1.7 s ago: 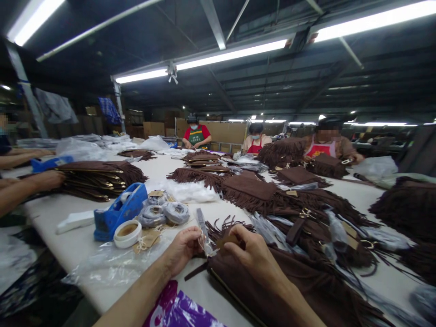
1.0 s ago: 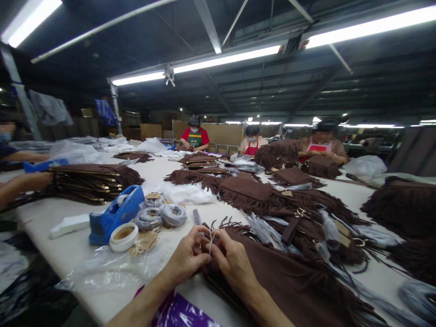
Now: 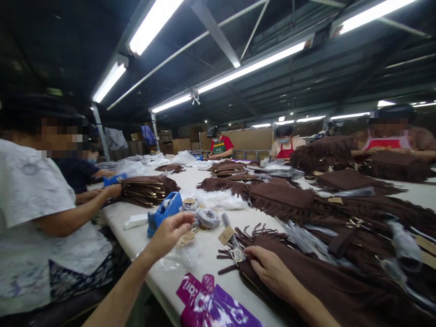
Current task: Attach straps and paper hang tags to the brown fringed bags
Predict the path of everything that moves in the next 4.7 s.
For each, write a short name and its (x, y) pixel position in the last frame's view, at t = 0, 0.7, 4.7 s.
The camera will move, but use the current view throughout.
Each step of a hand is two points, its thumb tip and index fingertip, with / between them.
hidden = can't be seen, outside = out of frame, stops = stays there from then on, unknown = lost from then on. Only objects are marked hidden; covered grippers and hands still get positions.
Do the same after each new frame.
brown fringed bag: (300, 277) (284, 272) (339, 303)
left hand: (192, 227)/(196, 219) (186, 268)/(190, 243) (276, 257)/(274, 266)
right hand: (252, 259)/(242, 258) (199, 259)/(195, 259) unknown

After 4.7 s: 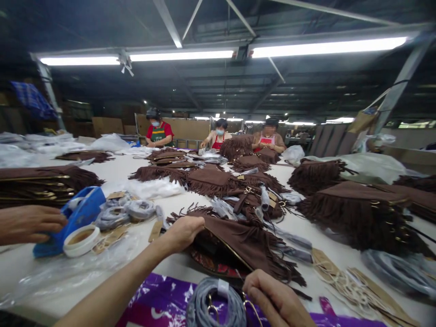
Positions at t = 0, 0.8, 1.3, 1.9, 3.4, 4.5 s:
brown fringed bag: (235, 245) (229, 242) (227, 240) (229, 240) (231, 241) (235, 241)
coiled plastic-wrapped strap: (216, 306) (216, 306) (216, 306) (216, 306) (222, 325) (171, 279)
left hand: (201, 229)/(199, 238) (199, 216)/(198, 223) (199, 217)/(197, 223) (197, 218)/(195, 222) (232, 293)/(230, 289) (193, 235)/(188, 241)

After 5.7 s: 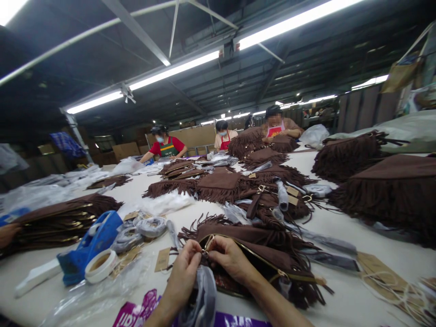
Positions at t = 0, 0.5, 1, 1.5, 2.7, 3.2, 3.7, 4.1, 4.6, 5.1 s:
brown fringed bag: (252, 256) (253, 254) (252, 256) (254, 253) (239, 250) (243, 252) (244, 253) (243, 252) (241, 252) (241, 256)
coiled plastic-wrapped strap: (202, 298) (205, 300) (205, 298) (204, 295) (203, 303) (205, 307) (207, 309) (207, 307) (208, 307) (201, 311)
left hand: (203, 252)/(201, 255) (203, 260)/(206, 260) (200, 253)/(201, 261) (207, 235)/(204, 242) (206, 257)/(206, 260) (207, 261)/(208, 267) (208, 260)/(211, 265) (207, 258)/(207, 261) (204, 259)/(206, 263) (206, 253)/(208, 258)
right hand: (206, 255)/(208, 256) (211, 260)/(211, 256) (216, 265)/(211, 263) (212, 259)/(212, 256) (206, 251)/(211, 260) (212, 255)/(215, 266) (212, 253)/(217, 264) (211, 252)/(216, 263) (210, 253)/(215, 265) (203, 289)/(202, 288)

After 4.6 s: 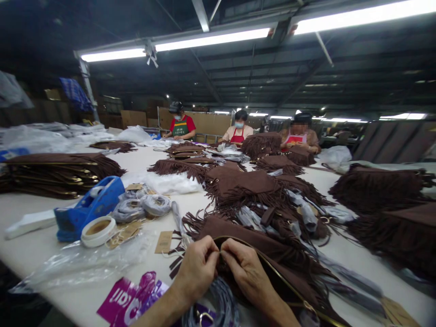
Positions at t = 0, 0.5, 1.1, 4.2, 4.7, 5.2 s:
brown fringed bag: (262, 262) (260, 266) (263, 272) hidden hidden hidden
coiled plastic-wrapped strap: (213, 307) (208, 315) (239, 294) hidden hidden hidden
brown fringed bag: (242, 186) (242, 186) (242, 186) (244, 181) (238, 215) (228, 285)
left hand: (215, 255)/(217, 261) (219, 250)/(220, 256) (221, 251)/(228, 260) (233, 188)/(234, 190) unknown
right hand: (223, 252)/(228, 266) (217, 293)/(214, 289) (255, 301)/(248, 305) unknown

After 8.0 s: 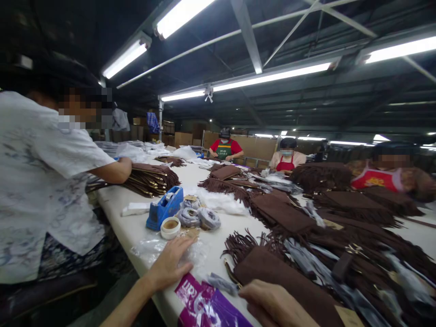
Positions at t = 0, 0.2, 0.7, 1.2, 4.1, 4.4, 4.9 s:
left hand: (188, 265)/(195, 241) (188, 255)/(194, 244) (191, 264)/(201, 248) (191, 264)/(201, 253) unknown
right hand: (249, 303)/(238, 305) (211, 260)/(204, 263) (203, 259)/(200, 262) (222, 259)/(219, 262) unknown

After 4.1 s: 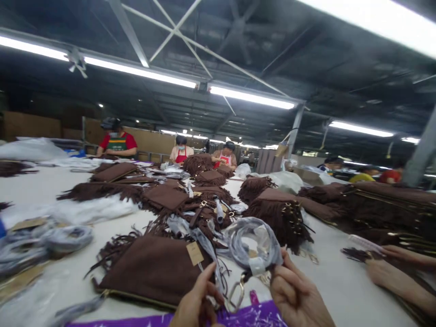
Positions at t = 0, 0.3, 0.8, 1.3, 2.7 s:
brown fringed bag: (153, 270) (153, 270) (153, 270) (153, 270) (164, 272)
coiled plastic-wrapped strap: (252, 244) (206, 286) (204, 289) (204, 293) hidden
left hand: outside/(215, 270) (186, 317)/(188, 319) (185, 326)/outside outside (161, 246)/(153, 258)
right hand: (285, 257)/(284, 254) (231, 294)/(228, 296) outside outside (173, 301)/(181, 312)

